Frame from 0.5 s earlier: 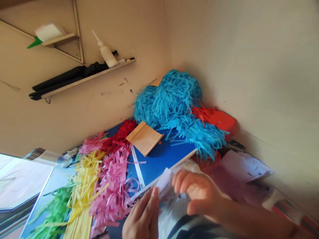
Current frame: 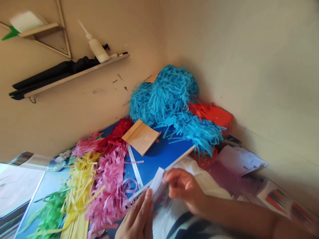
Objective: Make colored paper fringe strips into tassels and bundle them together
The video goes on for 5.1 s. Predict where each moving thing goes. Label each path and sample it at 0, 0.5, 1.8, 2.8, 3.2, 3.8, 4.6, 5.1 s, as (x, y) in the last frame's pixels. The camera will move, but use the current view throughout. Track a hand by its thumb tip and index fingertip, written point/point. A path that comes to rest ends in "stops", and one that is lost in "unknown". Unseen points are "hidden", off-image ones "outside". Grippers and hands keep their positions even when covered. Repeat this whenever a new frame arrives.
clear plastic box with colorful bunting label: (156, 191) (157, 197) (157, 185) (160, 186) (162, 184) (161, 182) (159, 184) (167, 191)
small clear round sticker: hidden (166, 148) (169, 145) hidden hidden hidden (168, 149) (170, 162)
left hand: (146, 210)/(149, 193) (150, 204)/(141, 197) (151, 191)/(154, 187) (153, 197)/(156, 191) (155, 196)/(158, 189) (156, 192)/(160, 183) unknown
right hand: (168, 196)/(167, 179) (169, 183)/(165, 151) (170, 176)/(172, 148) (163, 188)/(167, 189) (165, 185)/(168, 185) (163, 181)/(168, 184) (170, 187)/(170, 152) (176, 197)/(177, 160)

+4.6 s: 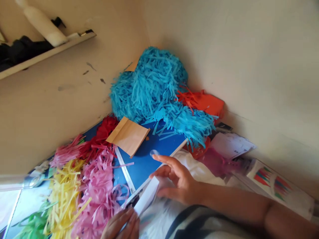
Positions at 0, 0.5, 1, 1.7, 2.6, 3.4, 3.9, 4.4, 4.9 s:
clear plastic box with colorful bunting label: (146, 200) (160, 203) (165, 196) (155, 204) (155, 200) (159, 193) (159, 190) (161, 191) (163, 190)
small clear round sticker: (154, 153) (157, 172) (164, 159) (164, 156) hidden hidden hidden hidden hidden
right hand: (159, 202)/(157, 157) (167, 215)/(165, 170) (173, 204)/(174, 160) (171, 200)/(169, 161) (156, 216)/(161, 215) (161, 199)/(165, 204) (161, 198)/(166, 202) (162, 199)/(167, 199) (165, 199)/(173, 191)

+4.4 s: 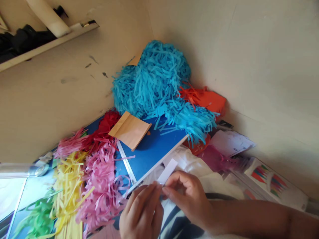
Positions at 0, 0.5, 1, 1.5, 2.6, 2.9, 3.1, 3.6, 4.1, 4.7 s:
clear plastic box with colorful bunting label: (161, 181) (163, 180) (152, 186) (158, 185) (153, 184) (153, 189) (151, 190) (159, 188) (164, 185) (163, 185)
left hand: (154, 197)/(161, 189) (155, 196)/(162, 188) (143, 195)/(147, 186) (132, 217)/(125, 182) (142, 201)/(128, 186) (144, 194)/(138, 190) (144, 193)/(138, 189) (153, 193)/(150, 189) (156, 193)/(154, 189) (157, 193)/(154, 188)
right hand: (163, 188)/(167, 188) (165, 188)/(173, 182) (164, 184)/(160, 169) (172, 165)/(163, 157) (171, 169)/(163, 161) (174, 169)/(166, 147) (163, 179)/(153, 169) (164, 176)/(166, 179) (171, 179)/(167, 183) (173, 176)/(166, 183)

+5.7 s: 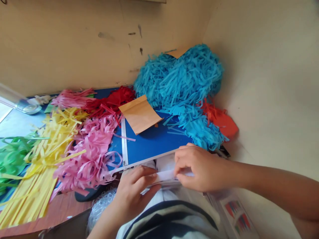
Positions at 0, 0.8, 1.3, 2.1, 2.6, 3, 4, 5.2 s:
clear plastic box with colorful bunting label: (164, 178) (167, 182) (167, 185) (169, 181) (174, 180) (171, 179) (164, 175) (161, 176)
left hand: (157, 184)/(158, 181) (160, 189)/(160, 186) (160, 189)/(161, 187) (156, 187)/(158, 181) (156, 186)/(164, 179) (155, 183)/(163, 175) (144, 178)/(153, 171) (148, 178)/(149, 166)
right hand: (177, 176)/(179, 179) (174, 177)/(183, 184) (175, 180)/(179, 186) (179, 192)/(179, 171) (183, 186)/(184, 172) (186, 186)/(179, 171) (178, 170)/(175, 166) (176, 171)/(173, 165)

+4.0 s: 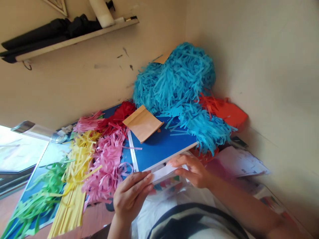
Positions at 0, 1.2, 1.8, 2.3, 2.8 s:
clear plastic box with colorful bunting label: (163, 179) (161, 180) (159, 181) (151, 187) (164, 176)
left hand: (148, 184)/(152, 177) (152, 183)/(150, 172) (157, 197)/(152, 168) (146, 197)/(145, 189) (138, 175)/(134, 159)
right hand: (176, 173)/(172, 169) (175, 174)/(171, 169) (176, 174)/(171, 167) (167, 202)/(161, 187) (188, 171)/(181, 164)

